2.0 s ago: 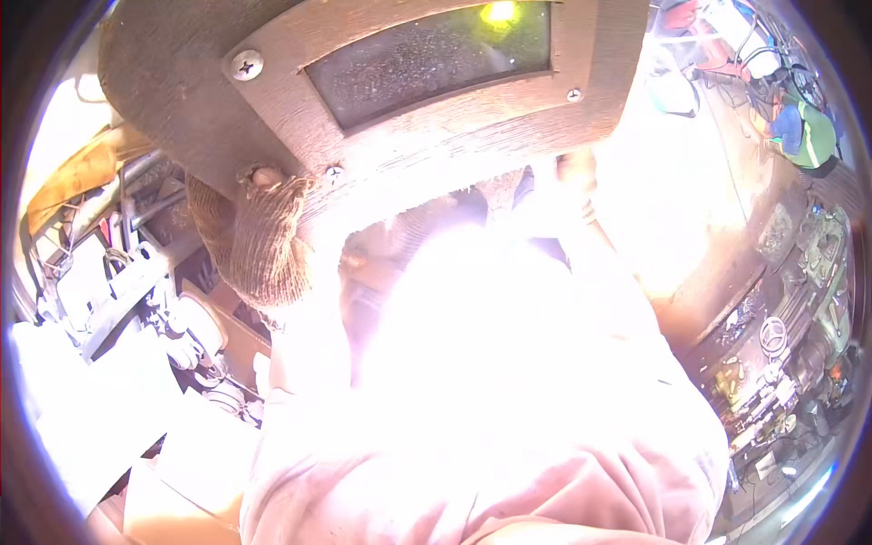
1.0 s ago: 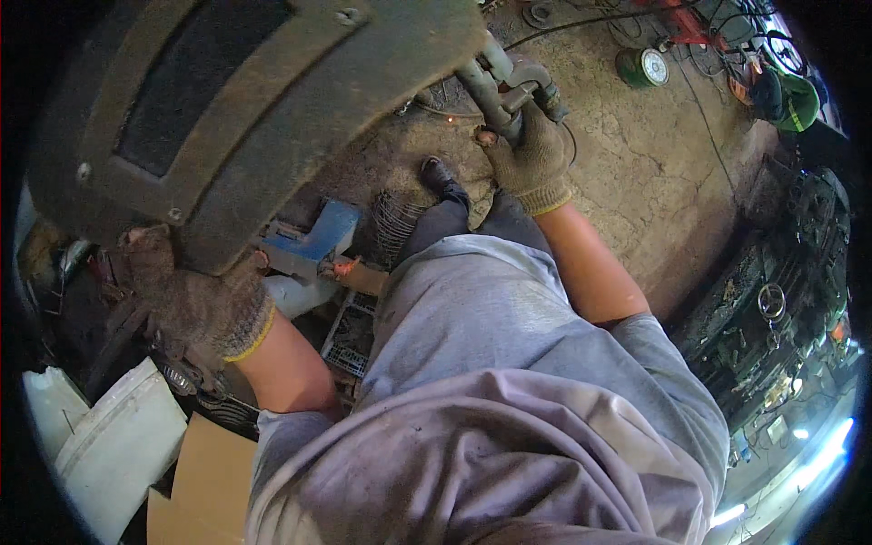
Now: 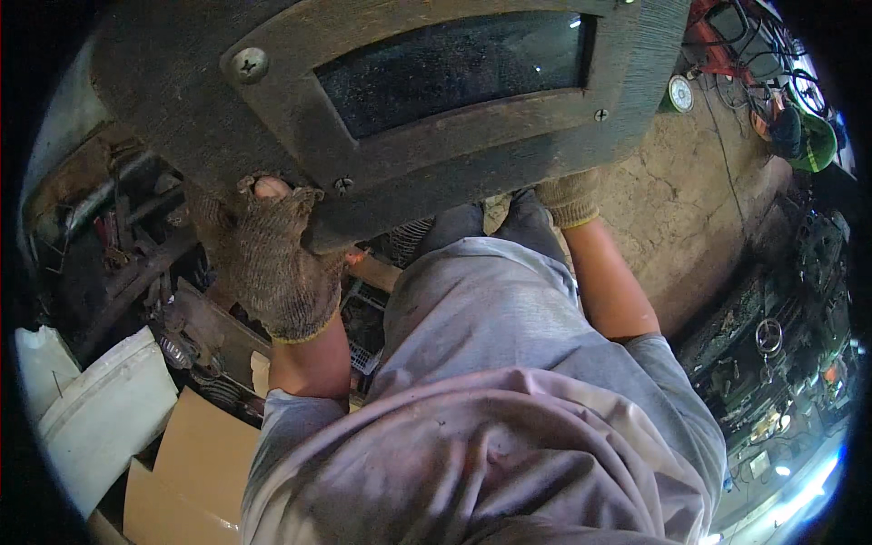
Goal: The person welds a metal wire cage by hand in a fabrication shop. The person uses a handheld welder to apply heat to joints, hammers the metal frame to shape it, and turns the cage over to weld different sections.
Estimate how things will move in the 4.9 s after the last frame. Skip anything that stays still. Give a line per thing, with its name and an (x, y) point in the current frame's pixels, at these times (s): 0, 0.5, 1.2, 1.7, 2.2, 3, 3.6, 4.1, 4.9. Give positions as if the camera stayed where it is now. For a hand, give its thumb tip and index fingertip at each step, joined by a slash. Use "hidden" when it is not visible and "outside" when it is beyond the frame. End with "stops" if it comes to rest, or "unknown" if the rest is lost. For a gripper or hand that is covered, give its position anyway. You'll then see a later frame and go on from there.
handheld welding shield: (409, 95) (403, 93) (403, 96) (402, 92) (405, 93) (141, 118) (545, 127) (743, 161) (772, 91)
welding electrode holder with cable: hidden hidden hidden hidden hidden (654, 148) (716, 164) (747, 147) hidden
left hand: (263, 199)/(237, 160) (332, 201)/(278, 170) (317, 199)/(288, 189) (306, 191)/(286, 185) (305, 212)/(264, 181) (181, 206)/(130, 220) (420, 197)/(400, 168) (682, 166)/(679, 126) (706, 106)/(665, 52)
right hand: (525, 148)/(538, 119) (528, 142)/(541, 130) (519, 145)/(537, 113) (527, 139)/(543, 111) (527, 135)/(542, 104) (615, 166)/(620, 141) (664, 165)/(661, 143) (714, 147)/(701, 137) (802, 116)/(799, 117)

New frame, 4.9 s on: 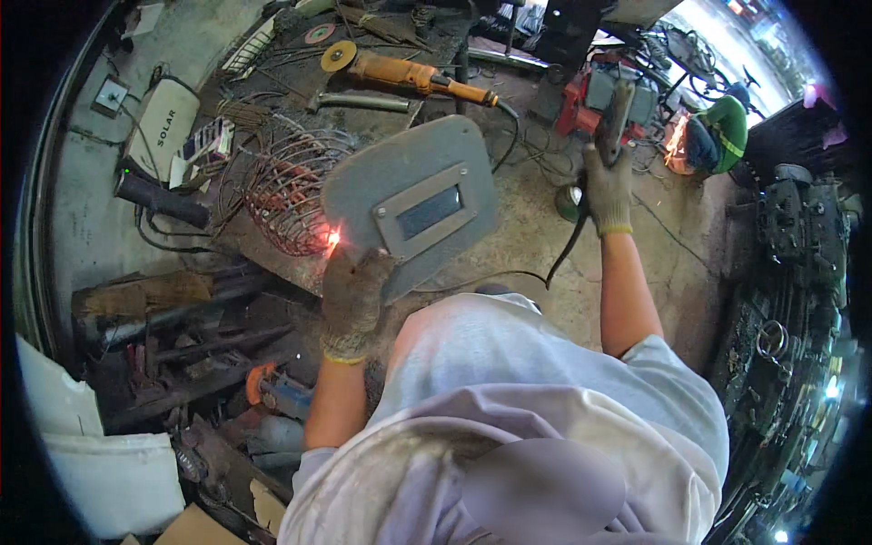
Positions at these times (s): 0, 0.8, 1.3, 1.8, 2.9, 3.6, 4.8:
handheld welding shield: (411, 207) (335, 88) (288, 92) hidden (308, 88) hidden hidden
welding electrode holder with cable: (613, 127) outside outside (505, 2) stops
metal wire cage: (297, 188) (297, 188) (297, 188) (308, 199) (264, 226) (265, 259) (294, 322)
left hand: (390, 249)/(383, 228) (305, 135)/(279, 144) (251, 107)/(242, 120) (292, 133)/(272, 140) (177, 218)/(162, 232) (179, 262)/(172, 260) (237, 328)/(234, 325)
right hand: (594, 142)/(604, 143) outside outside (543, 47)/(546, 44) (530, 42)/(527, 39) (451, 72)/(450, 52) (348, 188)/(337, 181)

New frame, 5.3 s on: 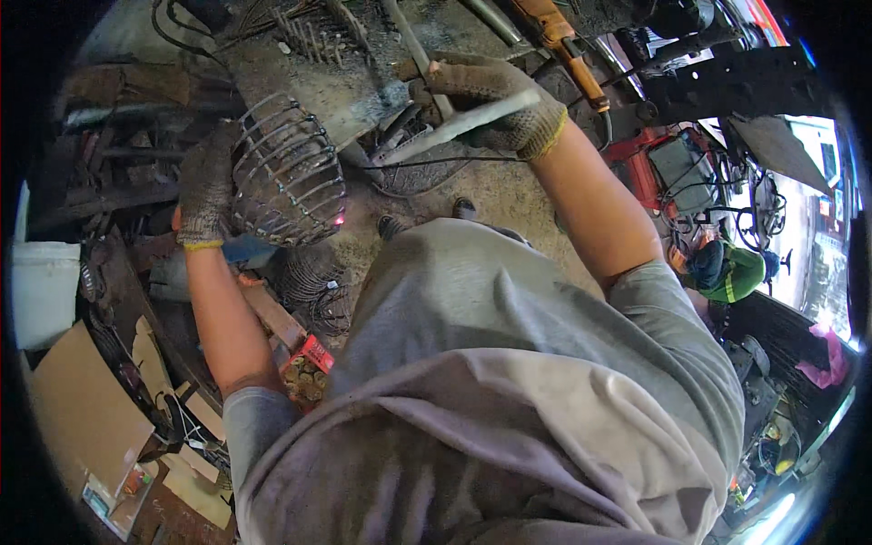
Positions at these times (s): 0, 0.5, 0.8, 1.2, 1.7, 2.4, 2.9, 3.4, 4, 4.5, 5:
metal wire cage: (286, 170) (312, 173) (322, 176) (340, 171) (343, 170) (348, 167) (348, 171) (350, 169) (336, 169) (322, 178) (339, 173)
metal chipping hammer: (441, 104) (507, 81) (459, 118) (487, 123) (398, 157) (428, 144) (438, 163) (427, 157) (480, 136) (503, 135) (464, 155)
left hand: (230, 135)/(231, 130) (281, 118)/(266, 127) (278, 133)/(272, 134) (292, 134)/(276, 139) (286, 130)/(282, 145) (289, 136)/(280, 143) (290, 135)/(280, 145) (289, 143)/(277, 141) (268, 167)/(264, 155) (244, 182)/(233, 176) (276, 172)/(270, 166)
right hand: (429, 79)/(414, 75) (501, 92)/(477, 78) (508, 120)/(479, 125) (499, 156)/(496, 144) (426, 180)/(425, 155) (444, 175)/(447, 156) (446, 189)/(447, 168) (442, 184)/(445, 167) (477, 166)/(477, 162) (495, 166)/(495, 170) (471, 181)/(464, 171)

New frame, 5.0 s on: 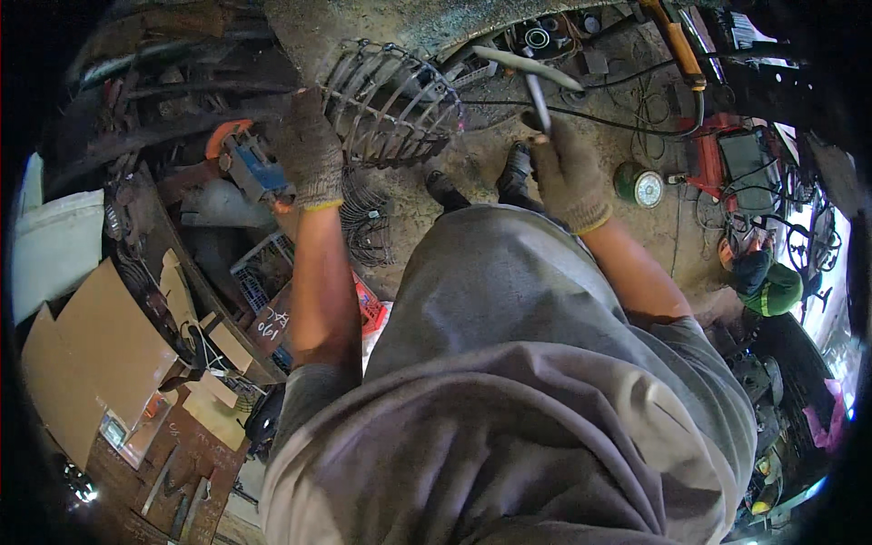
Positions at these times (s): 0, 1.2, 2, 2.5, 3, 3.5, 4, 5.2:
metal wire cage: (388, 105) (397, 103) (398, 104) (410, 109) (402, 105) (375, 107) (375, 110) (391, 105)
metal chipping hammer: (538, 105) (465, 70) (474, 49) (429, 72) (484, 35) (591, 65) (584, 77) (490, 89)
left hand: (313, 102)/(307, 95) (337, 103)/(325, 88) (346, 113)/(330, 92) (355, 125)/(334, 96) (345, 123)/(327, 97) (302, 141)/(273, 137) (283, 146)/(256, 138) (337, 107)/(317, 111)
right hand: (542, 136)/(534, 122) (478, 104)/(479, 82) (474, 86)/(474, 66) (449, 94)/(456, 72) (487, 74)/(500, 77) (579, 100)/(573, 111) (574, 109)/(569, 117) (490, 116)/(498, 106)

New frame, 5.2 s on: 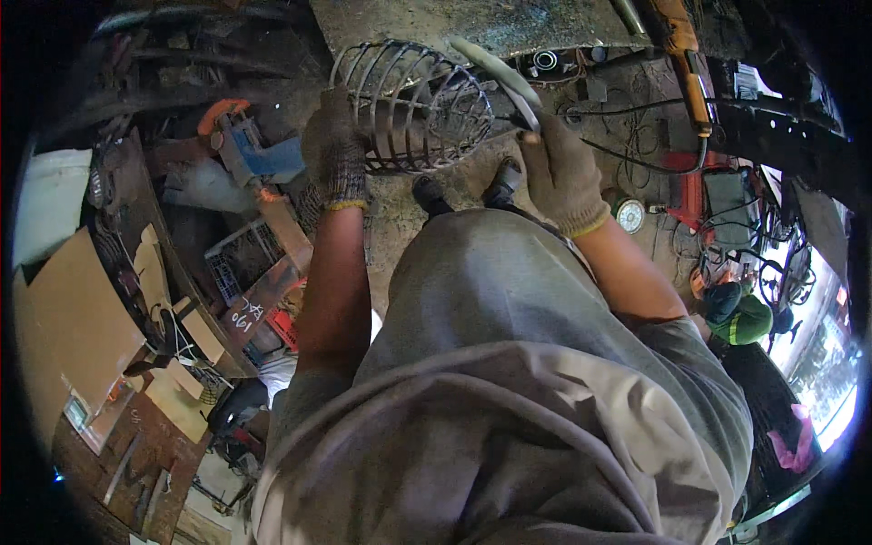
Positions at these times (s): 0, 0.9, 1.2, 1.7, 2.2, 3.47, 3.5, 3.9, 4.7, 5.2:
metal wire cage: (409, 106) (412, 106) (407, 109) (410, 109) (396, 102) (379, 101) (376, 100) (391, 102) (391, 108) (388, 109)
metal chipping hammer: (523, 109) (534, 113) (527, 115) (520, 113) (560, 112) (583, 101) (581, 98) (575, 102) (538, 119) (507, 95)
left hand: (357, 99)/(333, 100) (349, 107)/(329, 101) (334, 92)/(339, 110) (337, 93)/(334, 99) (320, 93)/(328, 99) (307, 119)/(298, 101) (302, 120)/(297, 100) (261, 120)/(293, 85) (315, 112)/(328, 104) (316, 114)/(326, 109)
right hand: (520, 135)/(526, 126) (531, 137)/(533, 122) (530, 145)/(532, 135) (530, 142)/(534, 141) (552, 145)/(550, 129) (567, 132)/(561, 131) (568, 132)/(562, 131) (567, 134)/(562, 132) (538, 145)/(532, 126) (520, 133)/(523, 124)

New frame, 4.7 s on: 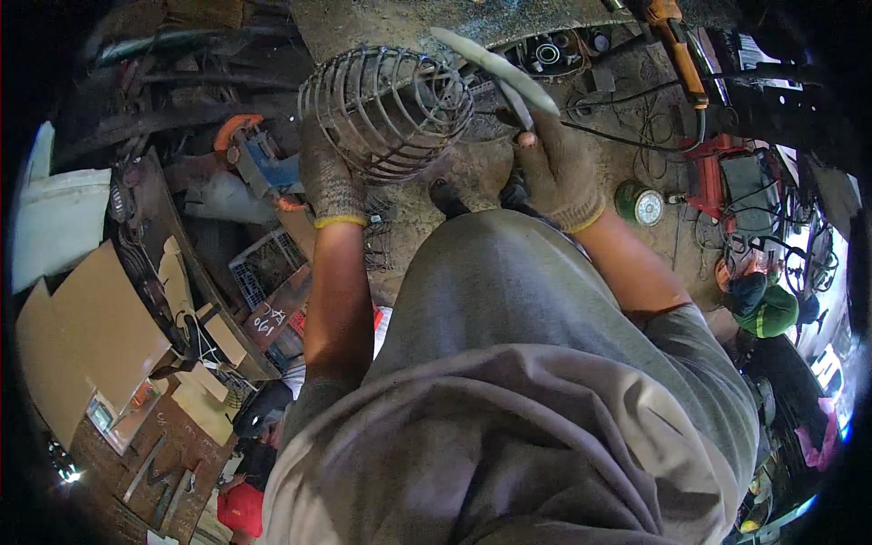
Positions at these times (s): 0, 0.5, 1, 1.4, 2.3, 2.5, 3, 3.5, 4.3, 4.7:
metal chipping hammer: (518, 106) (489, 87) (495, 109) (579, 79) (592, 75) (584, 79) (566, 88) (523, 103) stops
left hand: (311, 122)/(326, 113) (314, 124)/(326, 118) (303, 122)/(326, 117) (287, 129)/(314, 103) (284, 142)/(288, 98) (276, 142)/(286, 96) (280, 129)/(308, 98) (305, 132)/(325, 122) stops
right hand: (518, 132)/(516, 115) (505, 122)/(510, 114) (509, 134)/(516, 125) (558, 119)/(560, 118) (583, 108)/(577, 110) (577, 113)/(569, 113) (559, 127)/(557, 133) (529, 141)/(525, 134) (514, 136)/(514, 123) (511, 137)/(508, 126)

